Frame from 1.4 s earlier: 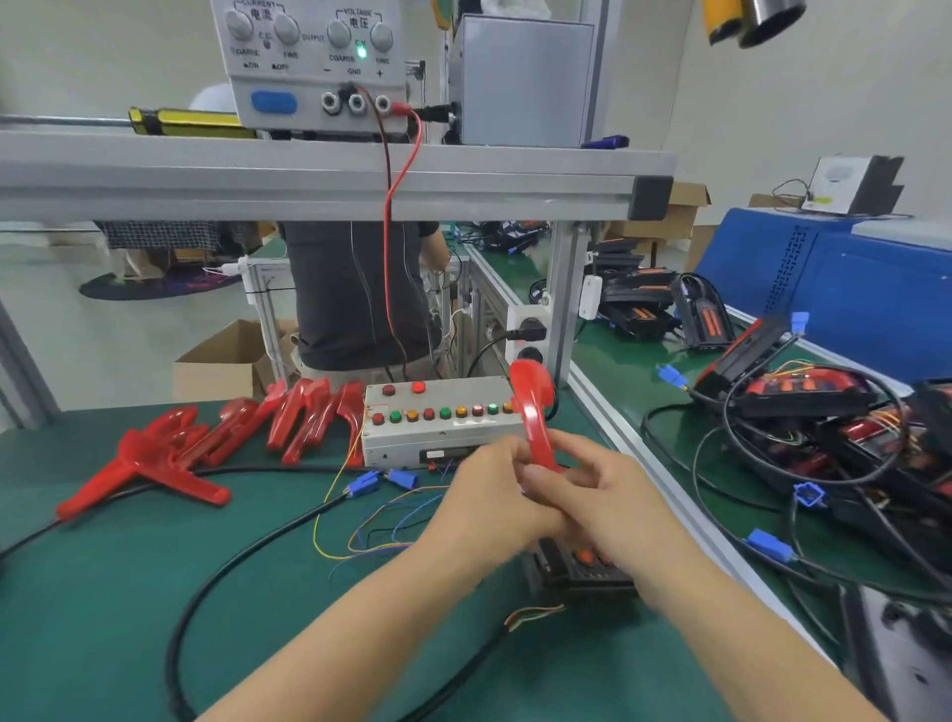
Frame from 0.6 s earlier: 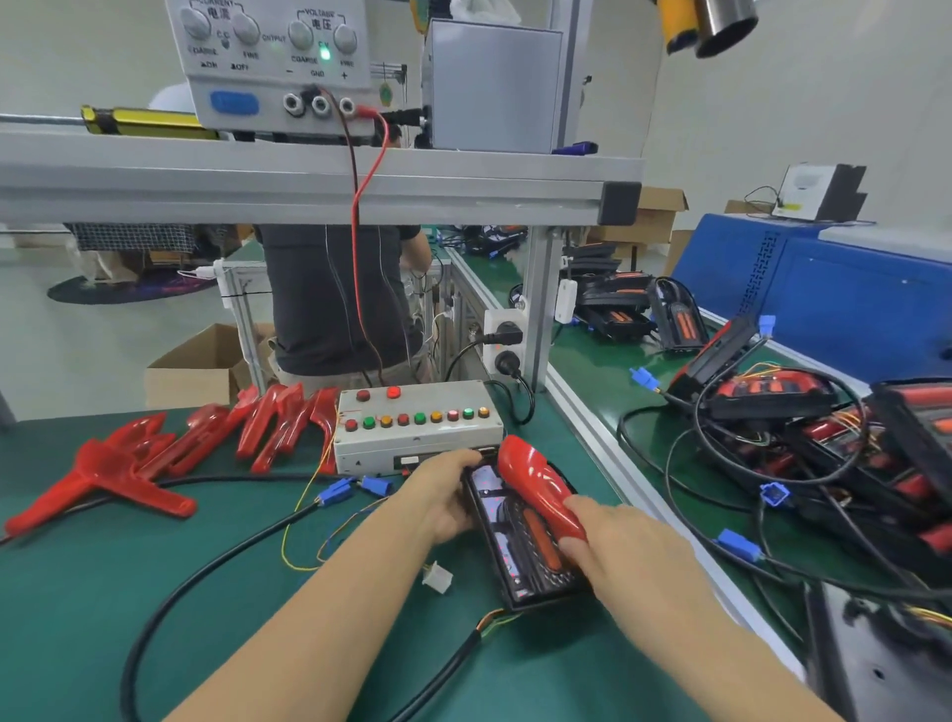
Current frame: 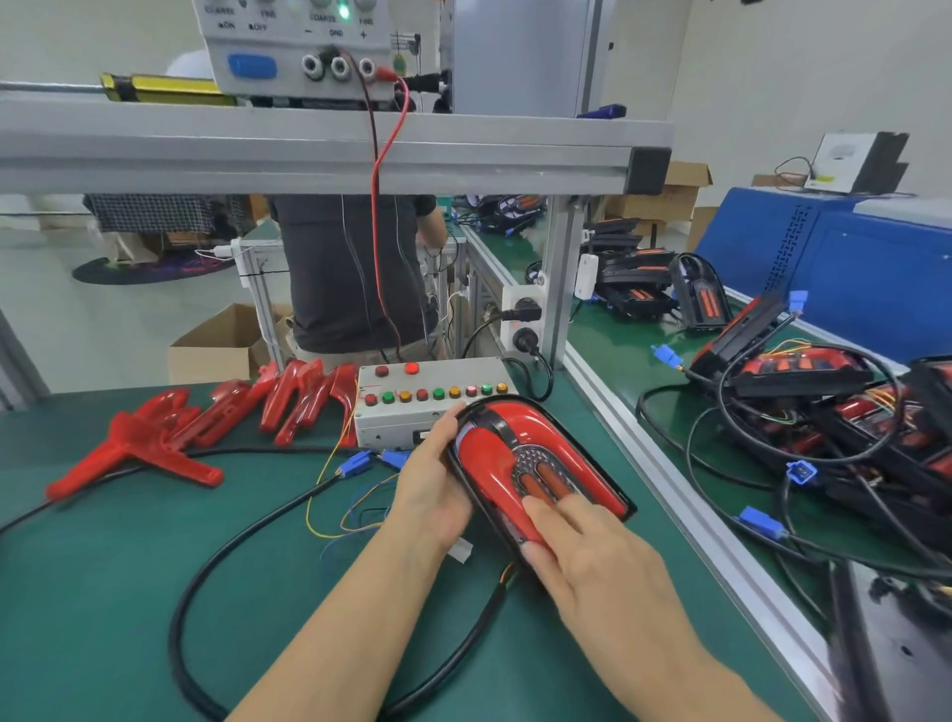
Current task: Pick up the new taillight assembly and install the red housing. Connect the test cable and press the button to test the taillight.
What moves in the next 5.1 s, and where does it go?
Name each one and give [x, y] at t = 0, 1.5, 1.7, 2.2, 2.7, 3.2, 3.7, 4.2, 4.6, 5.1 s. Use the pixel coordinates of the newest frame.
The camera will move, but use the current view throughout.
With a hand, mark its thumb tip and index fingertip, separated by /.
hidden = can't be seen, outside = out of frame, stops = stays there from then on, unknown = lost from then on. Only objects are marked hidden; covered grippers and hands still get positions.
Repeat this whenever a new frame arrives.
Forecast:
black taillight assembly with cable: [538, 469] [548, 483] [547, 486] [537, 474] [631, 471] [693, 433] [721, 424] [747, 416] [608, 471] [608, 468]
curved red housing piece: [491, 473] [492, 483] [490, 486] [485, 485] [585, 436] [660, 389] [682, 384] [701, 379] [563, 461] [572, 450]
left hand: [464, 415]/[490, 407] [497, 430]/[492, 414] [493, 435]/[489, 416] [502, 418]/[507, 389] [467, 408]/[476, 398] [269, 493]/[270, 485] [255, 445]/[305, 404] [312, 444]/[346, 420] [365, 454]/[408, 425] [430, 455]/[464, 439]
right hand: [528, 568]/[533, 516] [512, 586]/[525, 537] [506, 590]/[524, 539] [614, 499]/[566, 480] [693, 504]/[604, 450] [725, 426]/[691, 405] unknown

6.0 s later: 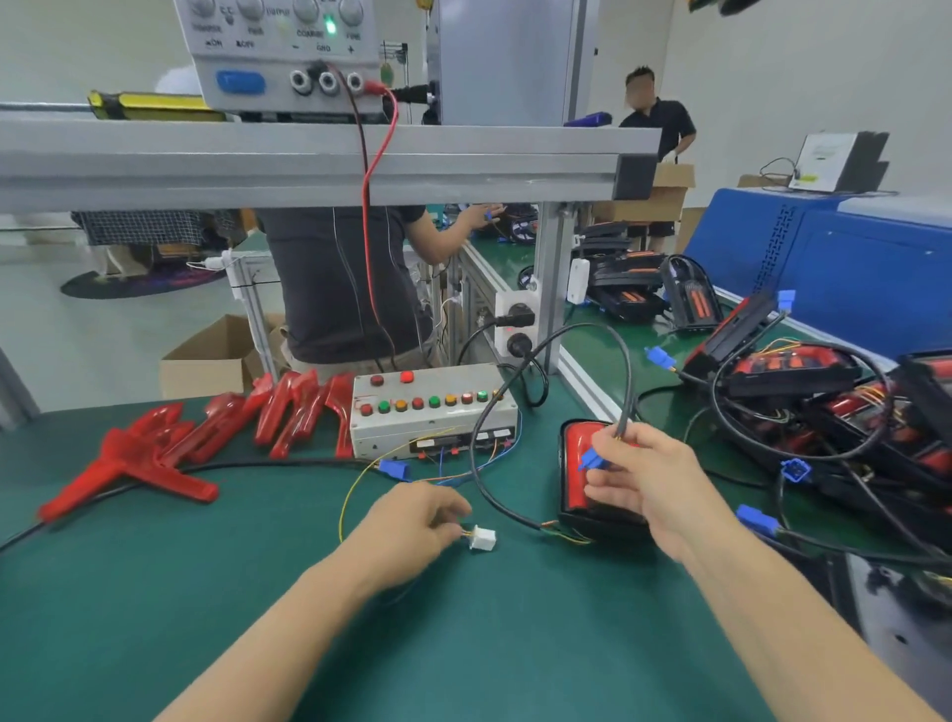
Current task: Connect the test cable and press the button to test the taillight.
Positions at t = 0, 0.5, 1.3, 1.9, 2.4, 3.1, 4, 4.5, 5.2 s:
black taillight assembly with cable: [598, 479] [598, 479] [598, 479] [616, 481] [681, 440] [589, 475] [595, 474] [601, 477] [591, 472]
curved red housing piece: [576, 462] [576, 462] [576, 462] [577, 469] [635, 419] [546, 466] stops
test cable with white connector: [482, 539] [443, 476] [437, 492] [446, 520] [430, 541] [454, 539] stops
left hand: [456, 521]/[470, 504] [429, 484]/[440, 479] [434, 494]/[445, 493] [436, 514]/[457, 513] [426, 529]/[443, 528] [432, 497]/[449, 486] [343, 439]/[365, 397] [346, 443]/[366, 397] [501, 428]/[472, 383]
right hand: [588, 443]/[594, 444] [480, 484]/[480, 467] [462, 493]/[462, 479] [634, 474]/[673, 500] [695, 451]/[683, 439] [644, 455]/[591, 473] [643, 464]/[597, 457] [645, 470]/[595, 463] [637, 470]/[590, 470]

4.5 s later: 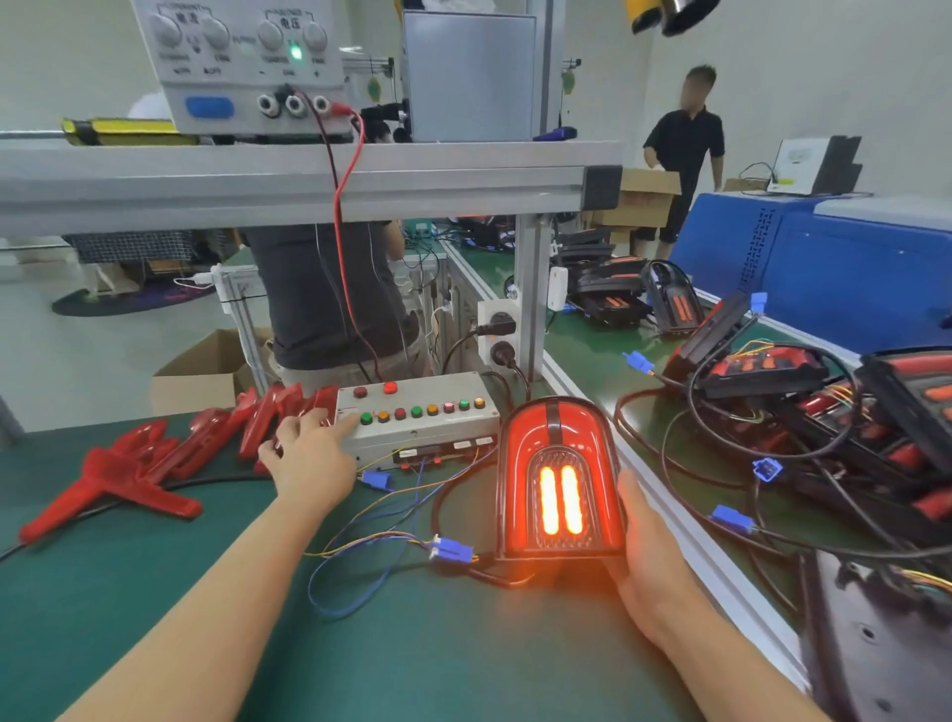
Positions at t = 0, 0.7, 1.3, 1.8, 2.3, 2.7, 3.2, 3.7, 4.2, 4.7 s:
black taillight assembly with cable: [559, 482] [557, 478] [564, 482] [567, 483] [570, 483] [569, 482] [572, 485] [571, 483] [569, 501] [566, 511]
curved red housing piece: [516, 473] [516, 473] [516, 472] [518, 471] [520, 472] [520, 470] [522, 472] [521, 472] [523, 487] [526, 496]
left hand: [328, 455]/[348, 409] [482, 436]/[454, 392] [477, 450]/[459, 397] [463, 461]/[461, 396] [457, 449]/[460, 393] [447, 442]/[463, 392] [448, 438]/[463, 393] [445, 437]/[464, 392] [429, 443]/[453, 382] [453, 555]/[470, 530]
right hand: [619, 473]/[572, 468] [613, 473]/[569, 475] [613, 468]/[565, 467] [617, 471]/[575, 473] [616, 471]/[573, 469] [621, 471]/[578, 467] [623, 470]/[578, 468] [622, 470]/[576, 474] [613, 473]/[579, 484] [617, 466]/[615, 452]

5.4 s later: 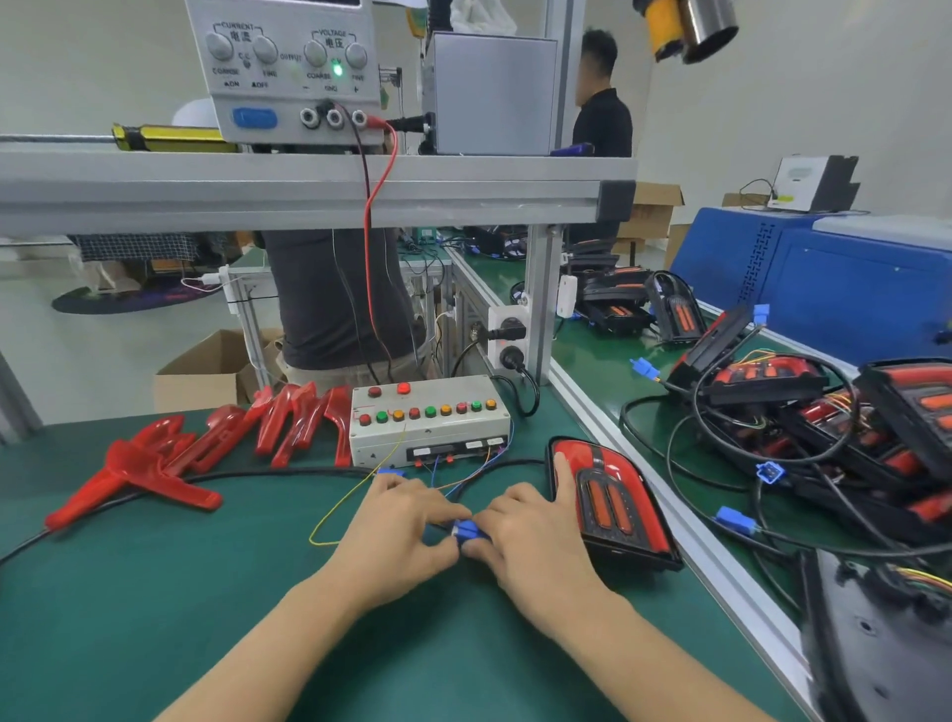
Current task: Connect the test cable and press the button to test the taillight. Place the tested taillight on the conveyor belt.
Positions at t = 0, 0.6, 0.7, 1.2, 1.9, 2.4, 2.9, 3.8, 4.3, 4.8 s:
black taillight assembly with cable: [613, 503] [613, 503] [613, 503] [613, 503] [600, 487] [605, 425] [628, 462] outside outside outside
curved red housing piece: [565, 462] [565, 462] [565, 462] [565, 462] [548, 469] [540, 421] [570, 435] outside outside outside
test cable with white connector: [454, 530] [427, 530] [448, 541] hidden hidden hidden hidden hidden hidden hidden
left hand: [459, 534]/[479, 518] [430, 529]/[446, 506] [449, 533]/[468, 484] [456, 514]/[444, 506] [578, 497]/[547, 457] [547, 461]/[551, 422] [580, 479]/[560, 419] [553, 548]/[569, 531] stops
right hand: [457, 527]/[471, 515] [495, 489]/[509, 505] [513, 470]/[524, 482] [579, 483]/[596, 508] [567, 524]/[586, 495] [648, 456]/[617, 476] [609, 489]/[589, 458] outside outside outside

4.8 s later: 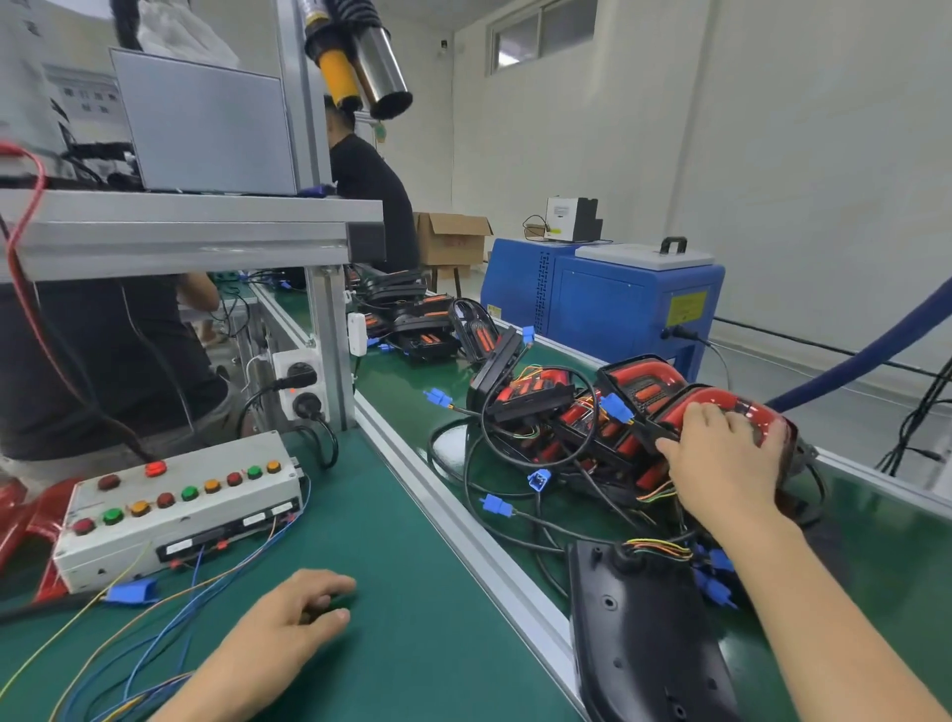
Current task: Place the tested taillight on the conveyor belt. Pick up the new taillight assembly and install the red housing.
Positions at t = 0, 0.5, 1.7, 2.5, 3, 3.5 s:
left hand: [343, 625]/[360, 598] [345, 629]/[365, 584] outside outside outside outside
right hand: [660, 432]/[690, 414] [640, 441]/[685, 390] [219, 708]/[197, 637] [215, 714]/[194, 631] [165, 719]/[246, 681] [208, 705]/[201, 620]

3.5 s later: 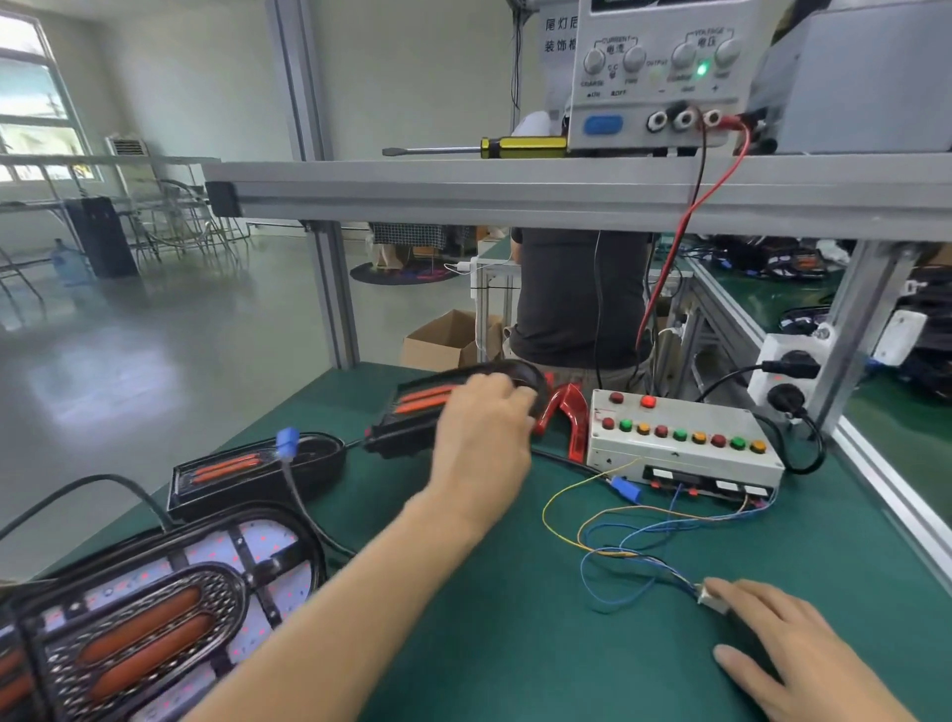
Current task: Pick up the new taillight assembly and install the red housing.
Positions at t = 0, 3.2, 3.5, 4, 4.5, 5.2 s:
black taillight assembly with cable: [446, 406] [845, 606] [830, 602] [805, 594] [780, 582] [799, 592]
curved red housing piece: [434, 423] [434, 423] [434, 423] [425, 408] [584, 411] [878, 554]
left hand: [524, 410]/[527, 397] [571, 501]/[603, 508] [501, 426]/[513, 419] [446, 423]/[409, 420] [589, 420]/[588, 411] [713, 534]/[716, 526]
right hand: [696, 620]/[693, 547] [846, 572]/[829, 592] unknown

